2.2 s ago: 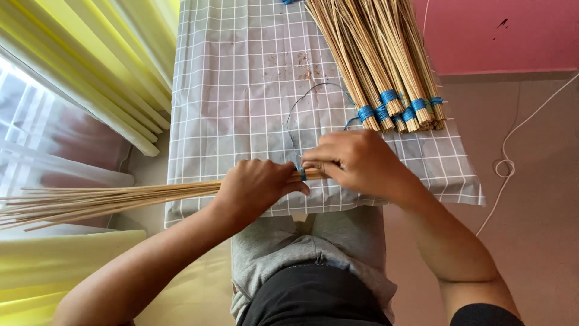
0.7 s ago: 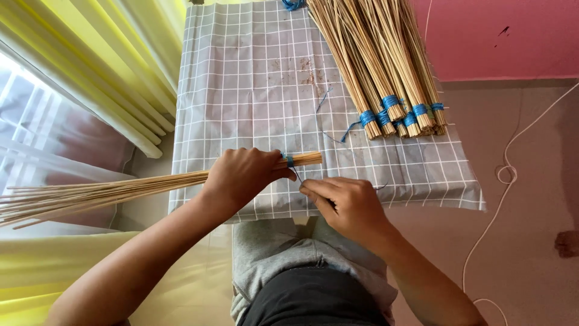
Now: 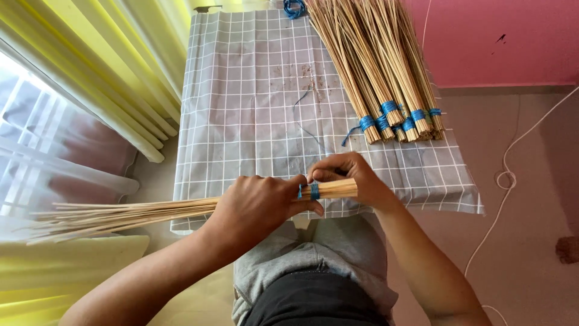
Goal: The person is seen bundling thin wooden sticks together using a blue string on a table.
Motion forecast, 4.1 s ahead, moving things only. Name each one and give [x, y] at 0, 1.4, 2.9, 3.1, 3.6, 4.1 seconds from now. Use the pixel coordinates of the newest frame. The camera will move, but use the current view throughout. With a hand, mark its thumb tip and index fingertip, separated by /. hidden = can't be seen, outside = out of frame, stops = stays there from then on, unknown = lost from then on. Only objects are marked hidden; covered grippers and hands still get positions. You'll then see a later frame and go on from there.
bundle of thin wooden sticks: [190, 208] [184, 203] [182, 201] [178, 197] [182, 204] [177, 199]
blue string: [314, 190] [311, 190] [308, 189] [300, 173] [304, 186] [306, 192]
left hand: [313, 208]/[296, 191] [306, 206]/[289, 192] [304, 204]/[285, 190] [296, 189]/[277, 177] [299, 203]/[282, 189] [300, 205]/[283, 193]
right hand: [311, 177]/[305, 176] [313, 168]/[307, 167] [306, 174]/[303, 173] [304, 190]/[308, 194] [303, 177]/[300, 175] [319, 175]/[310, 175]

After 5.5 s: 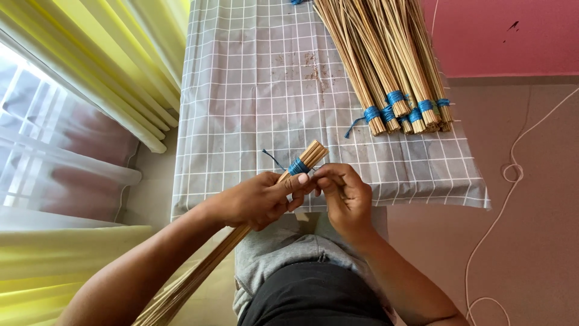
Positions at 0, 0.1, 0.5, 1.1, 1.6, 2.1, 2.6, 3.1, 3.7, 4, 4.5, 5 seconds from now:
bundle of thin wooden sticks: [231, 242] [234, 245] [236, 243] [239, 243] [243, 246] [274, 277] [292, 268] stops
blue string: [298, 168] [297, 167] [295, 163] [297, 162] [303, 175] [314, 207] [327, 212] [323, 210] [327, 208] [328, 207] [330, 207] [331, 204]
left hand: [310, 164]/[291, 204] [306, 165]/[291, 206] [302, 166]/[292, 206] [306, 163]/[294, 204] [313, 176]/[300, 214] [322, 207]/[317, 239] [318, 202]/[338, 236] [313, 197]/[316, 199] [319, 197]/[319, 195] [323, 204]/[319, 206] [323, 201]/[326, 206] [326, 203]/[330, 211]
right hand: [322, 178]/[319, 172] [322, 176]/[314, 173] [339, 186]/[311, 166] [325, 178]/[313, 169] [322, 178]/[315, 175] [323, 198]/[312, 202] [334, 200]/[324, 207] [328, 199]/[320, 206] [332, 199]/[325, 203] [329, 198]/[323, 197] [341, 206]/[334, 203] [337, 196]/[336, 194]

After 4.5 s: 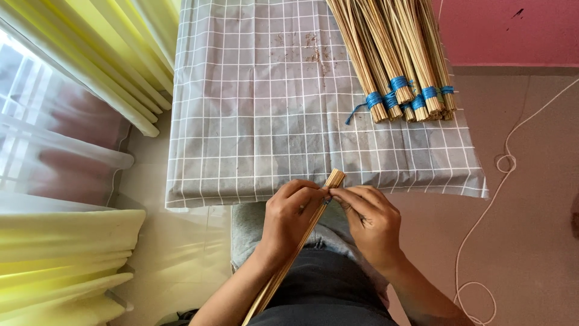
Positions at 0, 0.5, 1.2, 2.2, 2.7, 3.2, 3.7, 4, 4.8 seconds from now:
left hand: [320, 190]/[323, 195] [324, 191]/[327, 199] [342, 204]/[338, 205] [333, 201]/[328, 202] [331, 200]/[328, 199] [329, 196]/[334, 192] [329, 195]/[332, 193] [325, 194]/[324, 193] [317, 188]/[315, 190]
right hand: [338, 194]/[332, 192] [335, 185]/[334, 182] [340, 184]/[334, 189] [347, 203]/[342, 191] [338, 201]/[335, 197] [336, 202]/[336, 199] [331, 202]/[331, 200] [329, 200]/[329, 199] [328, 190]/[330, 192]

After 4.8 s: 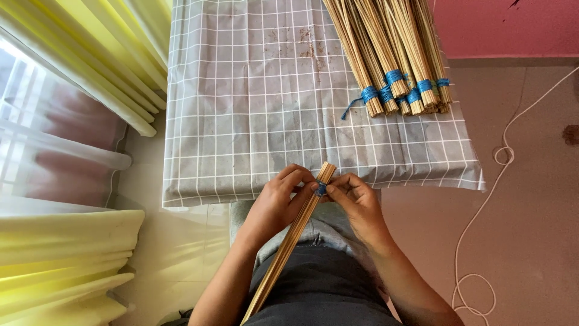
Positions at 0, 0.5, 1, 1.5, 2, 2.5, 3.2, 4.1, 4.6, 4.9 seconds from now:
bundle of thin wooden sticks: [284, 251] [284, 251] [285, 249] [278, 247] [252, 271] [277, 269] stops
blue string: [320, 188] [317, 186] [320, 186] [319, 184] [283, 217] [307, 219] [305, 219] stops
left hand: [314, 183]/[311, 185] [309, 179]/[307, 176] [315, 189]/[313, 190] [315, 184]/[312, 186] [279, 212]/[275, 216] [302, 218]/[294, 220] [306, 209]/[306, 213] [302, 207]/[300, 212] stops
right hand: [325, 185]/[327, 187] [321, 183]/[328, 189] [325, 187]/[330, 190] [323, 182]/[329, 188] [289, 215]/[294, 222] [312, 218]/[317, 223] [314, 220]/[314, 211] [319, 206]/[316, 199] [306, 215]/[305, 202] [308, 216]/[304, 203]

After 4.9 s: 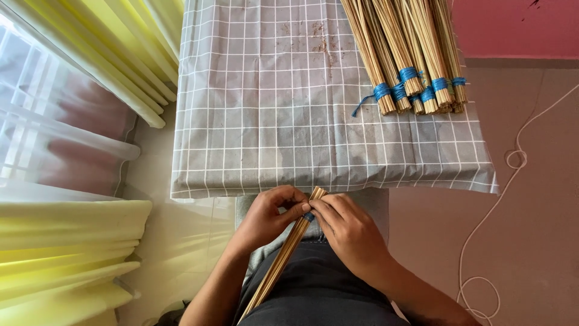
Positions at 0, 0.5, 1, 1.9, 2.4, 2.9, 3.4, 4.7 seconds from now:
left hand: [310, 206]/[306, 210] [308, 206]/[304, 212] [307, 204]/[302, 209] [309, 191]/[306, 196] [307, 190]/[308, 199] [308, 190]/[308, 199] [309, 193]/[309, 200] [309, 193]/[309, 204]
right hand: [315, 212]/[311, 199] [315, 213]/[313, 201] [314, 206]/[311, 201] [320, 194]/[314, 189] [320, 193]/[316, 187] [323, 198]/[314, 190] [315, 199]/[316, 194] [326, 199]/[317, 194]

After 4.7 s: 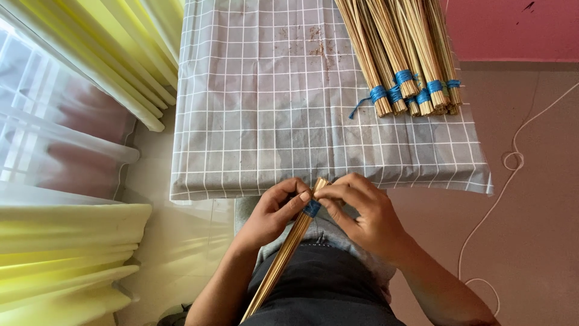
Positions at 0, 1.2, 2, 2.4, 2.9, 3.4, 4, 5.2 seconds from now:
left hand: [307, 193]/[307, 204] [304, 197]/[305, 204] [306, 199]/[306, 202] [309, 204]/[304, 205] [308, 202]/[303, 204] [304, 205]/[304, 201] [302, 211]/[297, 211] [313, 201]/[302, 211]
right hand: [323, 198]/[314, 193] [312, 209]/[306, 203] [326, 205]/[321, 199] [327, 202]/[322, 200] [326, 209]/[317, 199] [328, 208]/[324, 208] [333, 210]/[332, 216] [327, 213]/[327, 212]

